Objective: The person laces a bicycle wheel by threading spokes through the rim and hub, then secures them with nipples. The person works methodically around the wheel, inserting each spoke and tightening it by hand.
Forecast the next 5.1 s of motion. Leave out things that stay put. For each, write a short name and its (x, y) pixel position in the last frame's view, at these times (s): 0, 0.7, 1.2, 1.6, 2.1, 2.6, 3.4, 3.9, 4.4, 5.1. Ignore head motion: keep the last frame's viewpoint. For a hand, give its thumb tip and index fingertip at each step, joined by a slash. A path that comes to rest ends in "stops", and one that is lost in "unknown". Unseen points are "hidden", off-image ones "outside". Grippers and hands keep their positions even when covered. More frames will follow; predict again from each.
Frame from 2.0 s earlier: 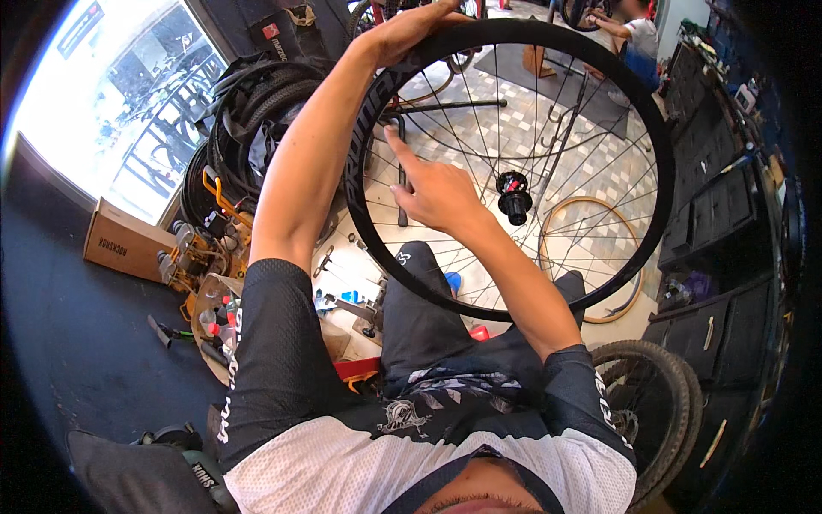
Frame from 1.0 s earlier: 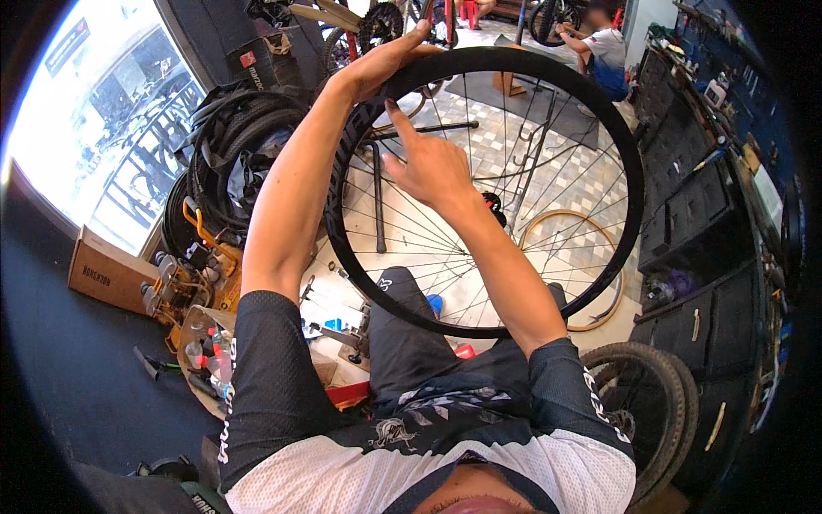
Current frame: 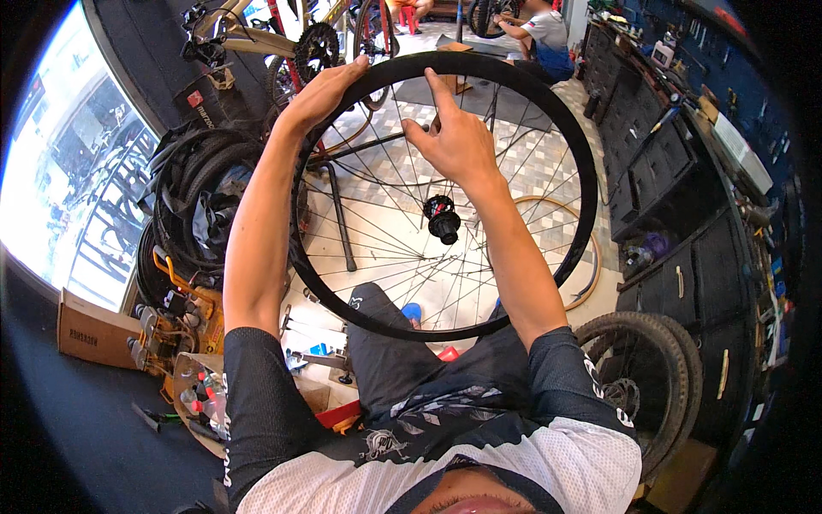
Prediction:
left hand: (365, 58)/(370, 85) (363, 64)/(366, 81) (365, 67)/(363, 80) (363, 69)/(361, 82) (360, 70)/(358, 80) (361, 74)/(357, 74) (361, 73)/(341, 66) (361, 74)/(344, 64) (360, 75)/(342, 67) (347, 73)/(344, 61)
right hand: (410, 125)/(434, 76) (463, 124)/(500, 82) (493, 138)/(535, 102) (517, 159)/(558, 126) (546, 190)/(586, 163) (554, 219)/(589, 192) (562, 252)/(580, 235) (547, 287)/(564, 262) (537, 308)/(550, 285) (513, 333)/(518, 314)

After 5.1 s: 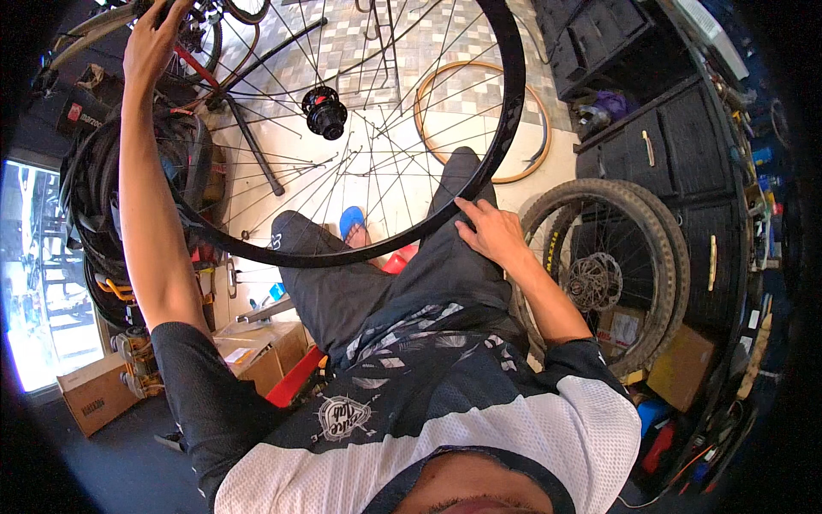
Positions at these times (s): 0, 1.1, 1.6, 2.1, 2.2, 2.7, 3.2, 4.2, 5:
black bicycle wheel with hub and spokes: (330, 103) (322, 105) (318, 105) (313, 105) (314, 104) (302, 110) (280, 114) (286, 107) (288, 106)
left hand: (175, 4)/outside outside/(180, 4) outside outside outside outside outside outside outside
right hand: (461, 224)/(462, 200) (397, 264)/(395, 242) (370, 275)/(363, 252) (344, 282)/(324, 255) (341, 281)/(319, 254) (303, 286)/(277, 257) (271, 276)/(247, 242) (212, 250)/(180, 207) (202, 242)/(174, 186)

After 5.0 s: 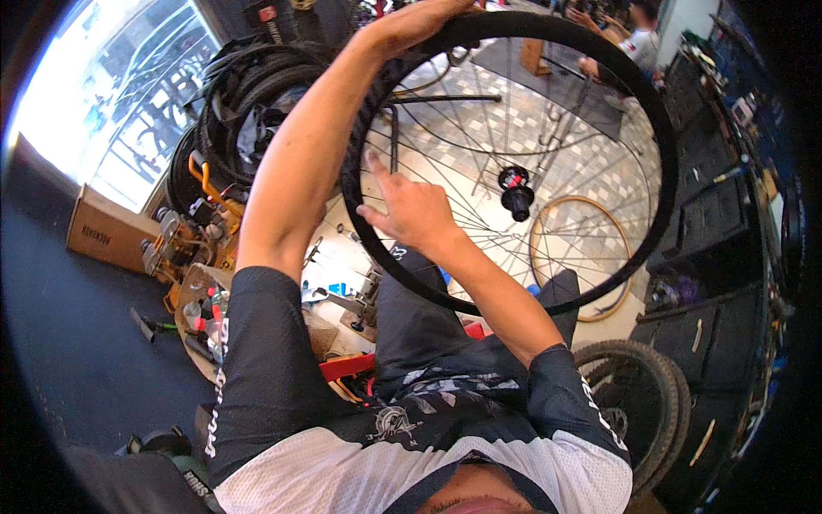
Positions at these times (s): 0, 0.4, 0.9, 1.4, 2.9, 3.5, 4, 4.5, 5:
black bicycle wheel with hub and spokes: (512, 173) (521, 178) (523, 182) (528, 201) (538, 181) (542, 190) (536, 190) (536, 188) (522, 196)
left hand: outside/(494, 25) (491, 19)/(476, 19) (485, 21)/(472, 10) (485, 24)/(466, 10) (560, 175)/(564, 159) (509, 180)/(464, 133) (506, 191)/(473, 148) (505, 203)/(487, 165) (523, 219)/(524, 199)
right hand: (364, 213)/(374, 154) (473, 235)/(487, 215) (502, 222)/(530, 185) (502, 254)/(533, 223) (658, 253)/(678, 260) (685, 187)/(675, 193) (631, 174)/(648, 146) (601, 174)/(597, 167) (627, 183)/(613, 166)

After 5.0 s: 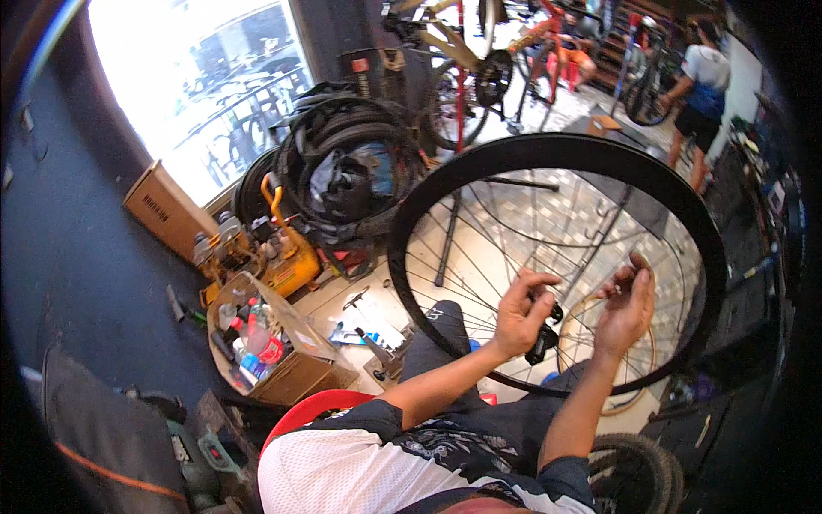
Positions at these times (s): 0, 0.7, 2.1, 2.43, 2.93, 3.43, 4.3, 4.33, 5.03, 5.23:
black bicycle wheel with hub and spokes: (552, 276) (562, 272) (568, 273) (570, 275) (568, 274) stops
thin black spoke: hidden hidden hidden hidden hidden hidden (607, 243) (609, 243) (605, 260) (614, 264)
left hand: (550, 296)/(554, 279) (535, 287)/(539, 281) (533, 286)/(531, 274) (536, 288)/(526, 281) (535, 287)/(526, 280) (535, 287)/(527, 279) (534, 292)/(527, 285) (534, 292)/(527, 285) (535, 290)/(519, 284) (533, 288)/(514, 279)
right hand: (643, 271)/(634, 255) (619, 280)/(613, 270) (609, 285)/(612, 288) (607, 285)/(613, 292) (595, 293)/(595, 290) (585, 258)/(599, 238) (575, 255)/(585, 255) (575, 255)/(584, 255) (577, 270)/(578, 264) (574, 271)/(588, 273)

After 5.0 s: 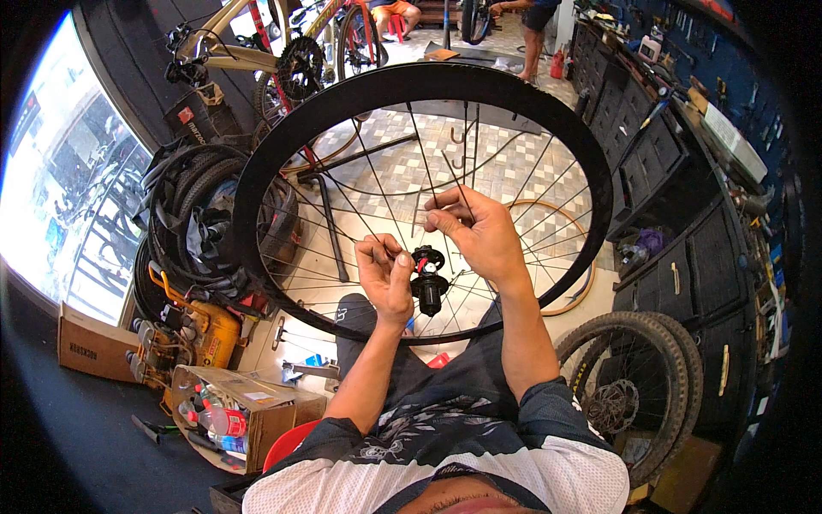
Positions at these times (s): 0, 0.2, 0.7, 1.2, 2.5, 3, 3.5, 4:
thin black spoke: (459, 189) (472, 188) (481, 249) (484, 315) (432, 306) (432, 340) (437, 295) (428, 254)
left hand: (402, 253)/(384, 255) (399, 252)/(376, 253) (388, 236)/(398, 231) (410, 244)/(415, 250) (423, 247)/(428, 246) (427, 237)/(432, 241) (426, 244)/(432, 249) (421, 242)/(426, 248)
right hand: (432, 214)/(432, 207) (430, 216)/(447, 210) (468, 267)/(464, 258) (480, 343)/(463, 327) (423, 311)/(420, 299) (431, 395)/(430, 361) (420, 306)/(436, 293) (416, 275)/(438, 262)

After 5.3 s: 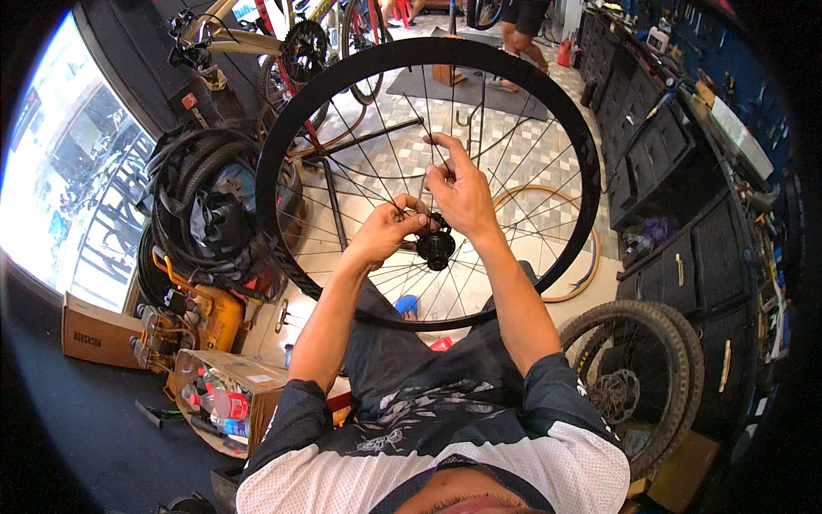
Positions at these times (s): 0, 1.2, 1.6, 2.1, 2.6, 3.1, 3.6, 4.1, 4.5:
thin black spoke: (439, 154) (483, 189) (529, 230) (449, 189) (450, 185) (446, 189) (440, 212) (430, 288) (436, 310)
right hand: (431, 168)/(433, 138) (472, 203)/(473, 186) (529, 233)/(532, 218) (472, 207)/(456, 203) (468, 200)/(457, 194) (462, 200)/(455, 196) (459, 233)/(446, 212) (444, 301)/(430, 290) (449, 334)/(434, 328)

